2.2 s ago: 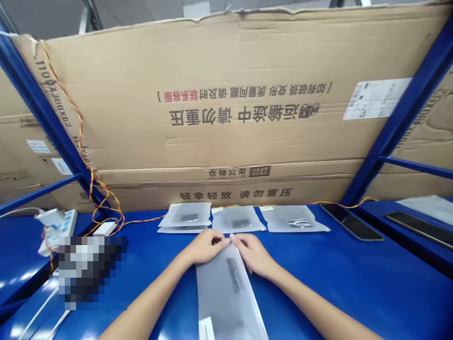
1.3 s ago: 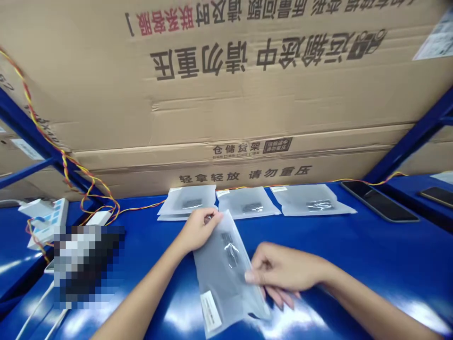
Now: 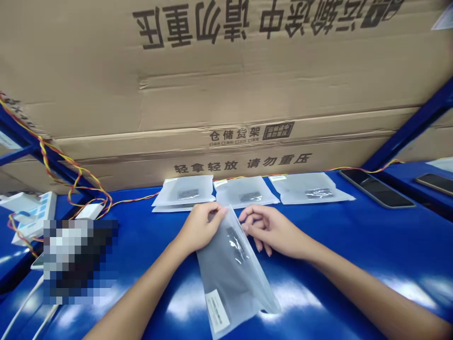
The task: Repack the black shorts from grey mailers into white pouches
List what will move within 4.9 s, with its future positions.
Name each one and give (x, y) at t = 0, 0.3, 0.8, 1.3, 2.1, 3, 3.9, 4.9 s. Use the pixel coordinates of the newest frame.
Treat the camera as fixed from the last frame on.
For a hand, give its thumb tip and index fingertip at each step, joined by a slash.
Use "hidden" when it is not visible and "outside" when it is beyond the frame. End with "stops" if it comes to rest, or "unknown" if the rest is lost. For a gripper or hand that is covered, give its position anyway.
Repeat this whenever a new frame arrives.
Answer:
frosted zip pouch: (234, 270) (233, 269) (233, 268) (242, 280) (187, 269) (175, 277) stops
black shorts: hidden hidden hidden (238, 277) (269, 251) (300, 251) (257, 248) (283, 263)
left hand: (228, 209)/(220, 225) (227, 208)/(220, 223) (225, 208)/(219, 224) (235, 216)/(233, 230) (193, 213)/(185, 220) (257, 254)/(260, 238) (235, 244)/(223, 241) (244, 333)/(248, 324)
right hand: (237, 228)/(239, 223) (235, 233)/(242, 227) (239, 228)/(242, 233) (232, 263)/(243, 266) (271, 244)/(277, 226) (346, 239)/(344, 232) (299, 228)/(295, 214) (404, 301)/(399, 297)

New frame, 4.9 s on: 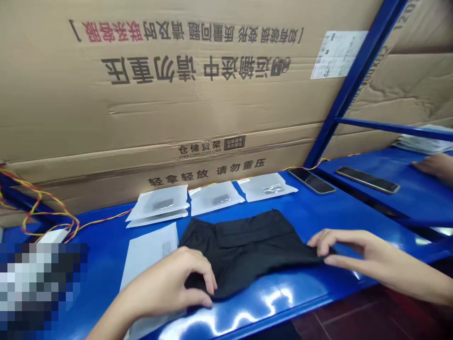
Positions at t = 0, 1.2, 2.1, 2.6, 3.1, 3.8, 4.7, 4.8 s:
black shorts: (244, 250) (255, 279) (251, 269) (264, 274) (255, 271) (249, 249) (256, 254) (256, 254)
left hand: (213, 314)/(215, 305) (221, 209)/(218, 221) (223, 213)/(220, 216) (237, 286)/(240, 280) unknown
right hand: (320, 258)/(322, 258) (270, 200)/(274, 207) (274, 202)/(276, 202) (324, 260)/(310, 257) (356, 289)/(336, 283) (291, 234)/(297, 235) (296, 229)/(296, 231) (298, 231)/(295, 227)

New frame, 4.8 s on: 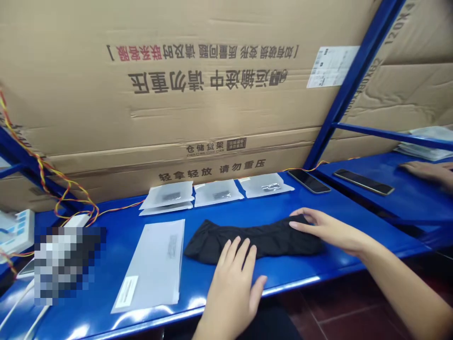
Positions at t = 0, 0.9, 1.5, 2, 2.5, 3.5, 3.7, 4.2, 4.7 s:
frosted zip pouch: (153, 264) (153, 264) (153, 264) (153, 264) (149, 263) (212, 244) (209, 245) (206, 241) (202, 241)
black shorts: (251, 240) (237, 240) (262, 236) (260, 236) (256, 245) (235, 316) (218, 296) (208, 264) (207, 261)
left hand: (265, 276)/(257, 247) (256, 274)/(256, 250) (256, 280)/(261, 259) (246, 270)/(253, 252) (174, 256)/(172, 248) (201, 270)/(225, 241) (215, 274)/(225, 236) (192, 271)/(228, 233) (194, 262)/(222, 235)
right hand: (289, 221)/(287, 220) (261, 237)/(255, 231) (288, 219)/(297, 226) (256, 253)/(244, 243) (247, 271)/(246, 231) (244, 290)/(224, 270) (220, 280)/(205, 270) (214, 247)/(203, 237) unknown

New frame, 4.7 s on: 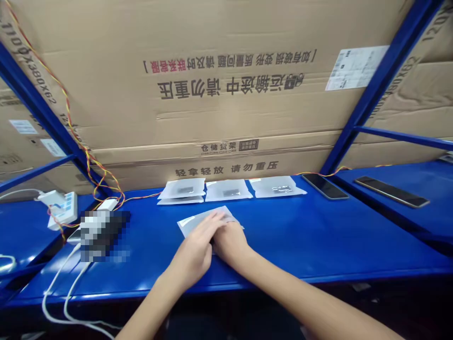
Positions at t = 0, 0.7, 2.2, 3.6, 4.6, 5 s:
frosted zip pouch: (210, 229) (208, 233) (214, 242) (225, 186) stops
frosted zip pouch: (276, 187) (276, 187) (276, 187) (274, 186) (217, 259) (217, 254)
left hand: (202, 245)/(228, 225) (195, 260)/(204, 255) (182, 267)/(191, 268) (202, 256)/(206, 248) (205, 213)/(206, 212) (217, 213)/(212, 223)

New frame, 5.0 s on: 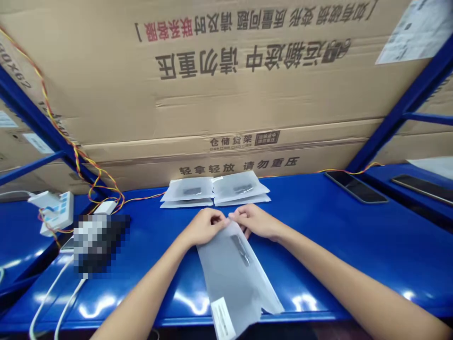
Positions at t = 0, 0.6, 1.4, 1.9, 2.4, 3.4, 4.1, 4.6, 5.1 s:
frosted zip pouch: (235, 276) (220, 263) (223, 273) (219, 262) (197, 257) (197, 256) (166, 242) stops
black shorts: hidden hidden (225, 271) (281, 226) (257, 247) (290, 244) (267, 249) (266, 241) (270, 243)
left hand: (231, 221)/(224, 233) (220, 213)/(216, 222) (229, 218)/(227, 227) (216, 211)/(213, 220) (206, 214)/(203, 211) (208, 210)/(209, 211) (250, 241)/(244, 223) (227, 238)/(221, 233) (223, 253)/(224, 254)
right hand: (224, 218)/(235, 226) (251, 288)/(265, 304) (214, 262)/(223, 256) (289, 224)/(288, 226) (266, 243)/(278, 259) (327, 234)/(329, 229) (296, 223)/(289, 215) (327, 213)/(319, 214) (342, 236)/(332, 231)

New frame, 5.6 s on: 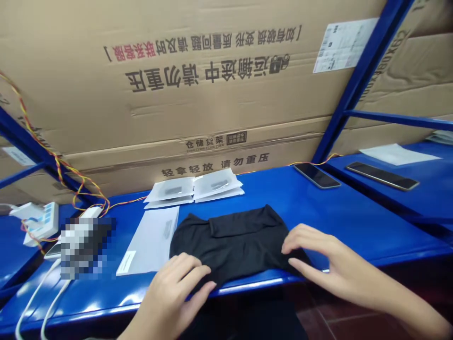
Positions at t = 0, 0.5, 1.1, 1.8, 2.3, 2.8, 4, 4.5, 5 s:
black shorts: (237, 246) (242, 257) (236, 273) (236, 257) (229, 246) (238, 247) (237, 237) (242, 235) (240, 235)
left hand: (208, 280)/(210, 280) (216, 251)/(216, 247) (207, 225)/(206, 233) (210, 212)/(203, 216) (210, 203)/(204, 206) (219, 256)/(216, 255) (210, 233)/(218, 227) (251, 275)/(250, 247) (225, 287)/(233, 267)
right hand: (290, 261)/(286, 263) (277, 233)/(267, 222) (271, 213)/(264, 211) (251, 200)/(254, 199) (253, 193)/(253, 194) (286, 232)/(272, 231) (273, 220)/(274, 218) (288, 210)/(292, 210) (263, 219)/(264, 215)

